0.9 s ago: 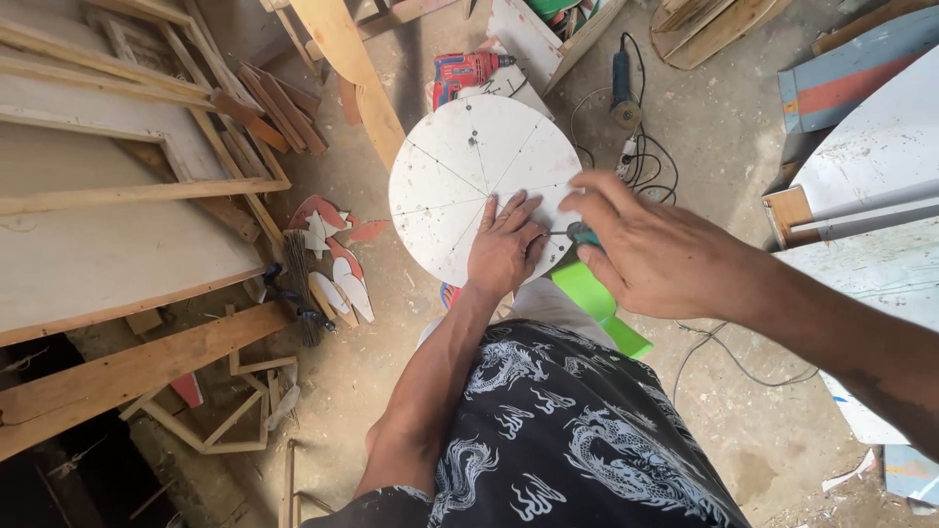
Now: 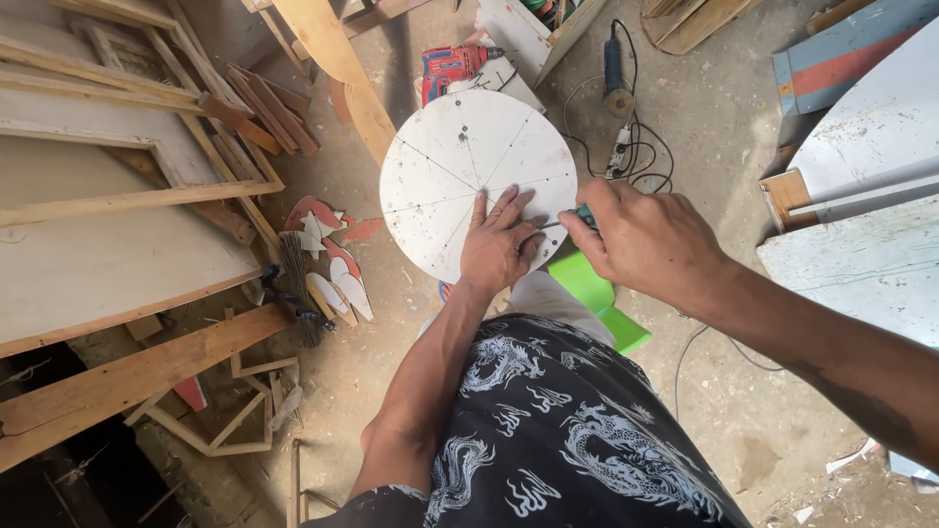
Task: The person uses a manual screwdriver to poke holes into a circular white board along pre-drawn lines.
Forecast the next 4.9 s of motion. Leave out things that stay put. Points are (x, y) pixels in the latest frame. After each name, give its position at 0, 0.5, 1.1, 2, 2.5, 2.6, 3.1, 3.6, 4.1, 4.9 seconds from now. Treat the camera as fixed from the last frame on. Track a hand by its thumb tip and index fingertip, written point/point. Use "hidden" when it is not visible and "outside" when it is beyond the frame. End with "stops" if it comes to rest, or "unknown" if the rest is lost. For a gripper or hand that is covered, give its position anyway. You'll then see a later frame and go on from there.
right hand: (569, 223)/(588, 197) (571, 222)/(586, 188) (578, 236)/(566, 197) (576, 236)/(566, 210) (581, 243)/(579, 218) (574, 238)/(587, 209) (580, 223)/(595, 197) (581, 207)/(619, 196) (566, 247)/(586, 224) (569, 236)/(586, 204)

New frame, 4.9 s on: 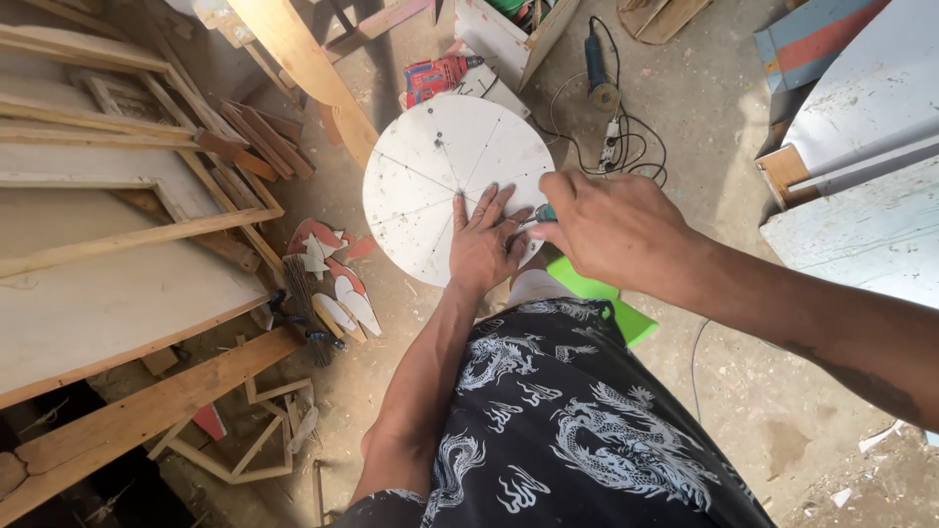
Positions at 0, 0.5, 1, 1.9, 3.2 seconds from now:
screwdriver with teal handle: (541, 216) (548, 209) (548, 209) (569, 209) (537, 206)
right hand: (543, 228)/(559, 196) (544, 222)/(574, 196) (534, 219)/(571, 203) (581, 211)/(602, 181) (546, 215)/(552, 193)

